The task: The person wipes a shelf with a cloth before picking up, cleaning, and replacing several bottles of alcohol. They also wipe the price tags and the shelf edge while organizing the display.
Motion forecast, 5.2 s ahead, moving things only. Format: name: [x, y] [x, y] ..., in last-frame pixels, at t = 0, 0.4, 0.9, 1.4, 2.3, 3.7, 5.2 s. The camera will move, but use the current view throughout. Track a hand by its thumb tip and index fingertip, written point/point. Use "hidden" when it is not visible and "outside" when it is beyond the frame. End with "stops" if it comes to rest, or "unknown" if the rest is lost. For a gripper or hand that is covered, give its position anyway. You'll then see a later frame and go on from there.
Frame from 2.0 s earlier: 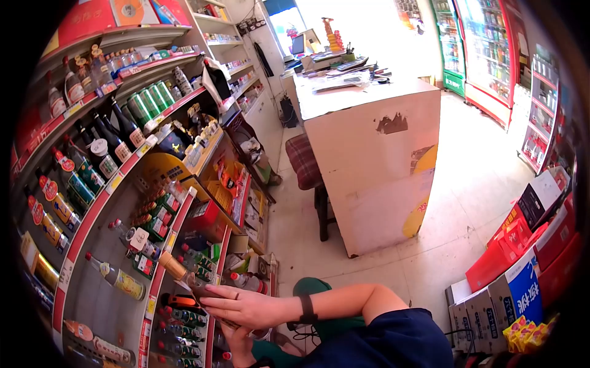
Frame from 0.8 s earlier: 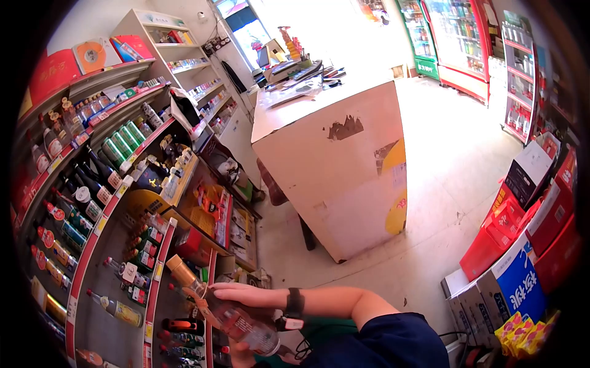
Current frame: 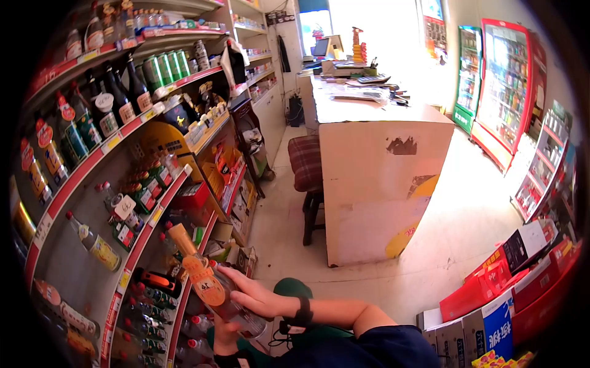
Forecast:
clear tapered liquor bottle with gold cap and orange tag: [223, 294] [201, 292] [195, 293] [202, 287] [202, 283] [192, 290] [198, 294]
brown cloth: hidden hidden hidden hidden [204, 270] [195, 272] [190, 285]
left hand: [236, 318]/[229, 283] [229, 312]/[206, 285] [224, 309]/[204, 290] [221, 325]/[216, 295] [230, 312]/[218, 284] [218, 313]/[209, 287] [218, 320]/[210, 296]
right hand: [232, 294]/[221, 264] [218, 306]/[196, 286] [212, 315]/[193, 305] [205, 291]/[193, 273] [220, 303]/[207, 278] [214, 306]/[197, 283] [209, 312]/[191, 294]

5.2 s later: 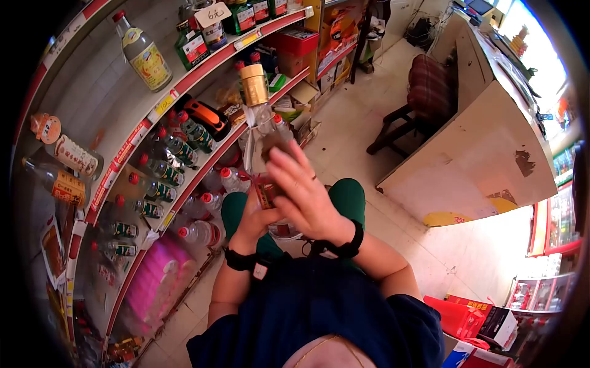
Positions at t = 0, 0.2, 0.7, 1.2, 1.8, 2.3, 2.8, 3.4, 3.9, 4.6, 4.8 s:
clear tapered liquor bottle with gold cap and orange tag: [269, 161] [275, 171] [274, 164] [274, 168] [285, 174] [279, 173] [283, 172] [300, 180] [311, 190] [358, 205] [365, 213]
brown cloth: [275, 147] [294, 173] [300, 182] [301, 177] [308, 178] [304, 184] [307, 180] [335, 165] [349, 233] [352, 240] [354, 242]
left hand: [283, 210]/[281, 169] [285, 221]/[291, 179] [289, 204]/[282, 168] [292, 213]/[288, 164] [279, 200]/[289, 169] [267, 197]/[286, 170] [297, 220]/[281, 166] [308, 224]/[296, 171] [325, 231]/[314, 181] [361, 245]/[358, 189] [370, 252]/[366, 195]
right hand: [281, 196]/[271, 163] [287, 174]/[280, 134] [297, 191]/[300, 151] [298, 186]/[296, 146] [310, 180]/[301, 147] [305, 192]/[297, 162] [306, 174]/[298, 142] [337, 126]/[336, 100] [353, 179]/[348, 151] [405, 202]/[399, 176] [406, 205]/[400, 177]

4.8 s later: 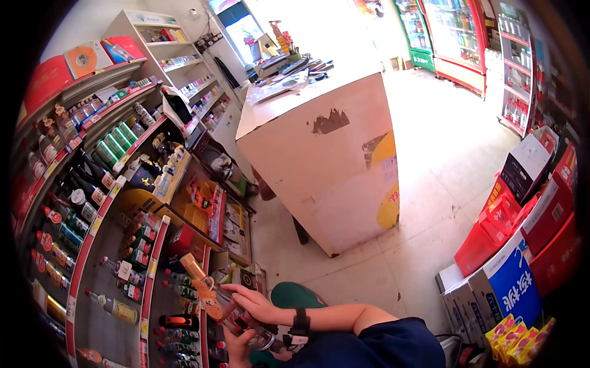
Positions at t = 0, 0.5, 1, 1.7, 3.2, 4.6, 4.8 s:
clear tapered liquor bottle with gold cap and orange tag: [232, 313] [224, 318] [207, 326] [201, 334] [166, 338] [111, 324] [110, 321]
brown cloth: [248, 330] [252, 331] [224, 337] [210, 341] [214, 335] [254, 306] [256, 308]
left hand: [253, 329]/[234, 302] [243, 336]/[228, 313] [220, 337]/[207, 319] [212, 347]/[211, 336] [168, 344]/[162, 329] [117, 319]/[108, 324] [118, 317]/[109, 322]
right hand: [235, 293]/[223, 283] [223, 301]/[212, 291] [207, 321]/[196, 306] [189, 326]/[182, 315] [211, 325]/[202, 324] [249, 297]/[243, 297] [250, 300]/[244, 300]

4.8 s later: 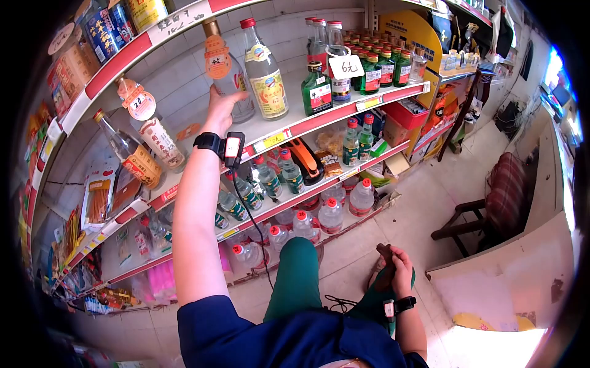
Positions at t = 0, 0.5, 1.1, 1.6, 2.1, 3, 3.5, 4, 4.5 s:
clear tapered liquor bottle with gold cap and orange tag: [229, 79] [237, 73] [246, 76] stops
clear liquor bottle with cream label and orange 20 tag: [158, 138] [158, 138] [158, 138] [154, 132] [183, 115] [321, 274] [361, 269] [349, 274] [349, 282]
brown cloth: [386, 266] [383, 265] [383, 264] [381, 265] [382, 266] [380, 278] [390, 261] [376, 263] [374, 270]
left hand: [249, 90]/[226, 80] [251, 91]/[232, 84] [211, 126]/[182, 107] [180, 132]/[156, 133] [203, 132]/[177, 117] [337, 304]/[339, 262] [355, 315]/[358, 254] [345, 319]/[348, 258] [343, 328]/[348, 267]
right hand: [393, 255]/[389, 245] [391, 255]/[387, 246] [391, 253]/[390, 244] [390, 255]/[388, 247] [391, 255]/[390, 246] [386, 262]/[386, 235] [381, 268]/[393, 232] [371, 268]/[378, 237] [371, 275]/[376, 247]

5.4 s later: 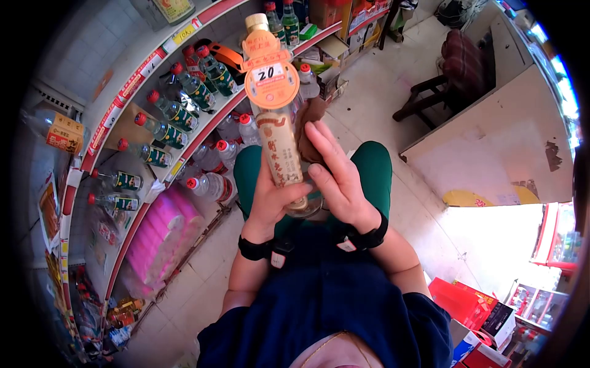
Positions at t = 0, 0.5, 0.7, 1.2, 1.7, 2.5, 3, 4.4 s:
clear liquor bottle with cream label and orange 20 tag: [284, 138] [276, 155] [281, 160] [302, 153] [305, 171] [320, 181] [327, 181] [313, 137]
brown cloth: [309, 129] [291, 99] [302, 99] [347, 56] [384, 131] [415, 114] [400, 115] [308, 97]
left hand: [304, 188]/[284, 137] [271, 215]/[313, 166] [268, 218]/[313, 171] [276, 214]/[317, 169] [292, 220]/[328, 181] [303, 215]/[332, 190] [310, 217]/[333, 182] [316, 170]/[288, 125]
right hand: [312, 166]/[308, 124] [303, 146]/[295, 98] [311, 119]/[302, 75] [327, 93]/[332, 44] [344, 122]/[313, 94] [400, 61]/[381, 57] [403, 64]/[396, 61] [340, 113]/[328, 83]

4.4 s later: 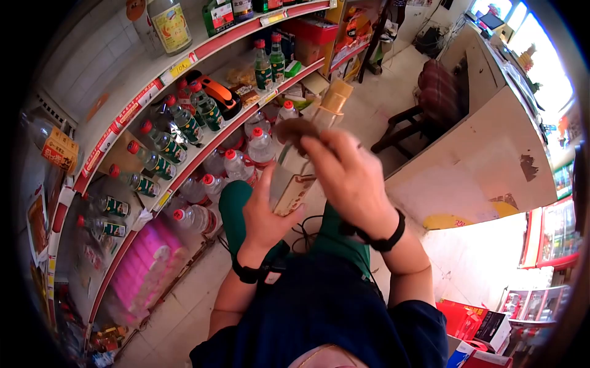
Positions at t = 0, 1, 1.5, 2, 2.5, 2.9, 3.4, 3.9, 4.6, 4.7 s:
clear liquor bottle with cream label and orange 20 tag: [300, 170] [298, 170] [288, 167] [286, 171] [287, 170] [281, 169] [260, 162] [268, 160] [260, 168] [261, 166]
brown cloth: [298, 135] [306, 136] [295, 139] [292, 138] [282, 147] [279, 147] [272, 148] [284, 137] [341, 148] [323, 152]
left hand: [302, 201]/[276, 159] [309, 213]/[280, 161] [303, 215]/[278, 164] [297, 219]/[281, 170] [305, 213]/[280, 167] [294, 213]/[278, 169] [265, 194]/[261, 158] [273, 204]/[262, 164] [251, 193]/[278, 174] [253, 194]/[280, 172]
right hand: [326, 150]/[317, 123] [323, 165]/[315, 145] [320, 163]/[311, 148] [315, 165]/[306, 143] [300, 181]/[281, 160] [301, 177]/[291, 154] [289, 193]/[280, 159] [297, 179]/[290, 135] [339, 145]/[354, 130] [315, 170]/[328, 144]

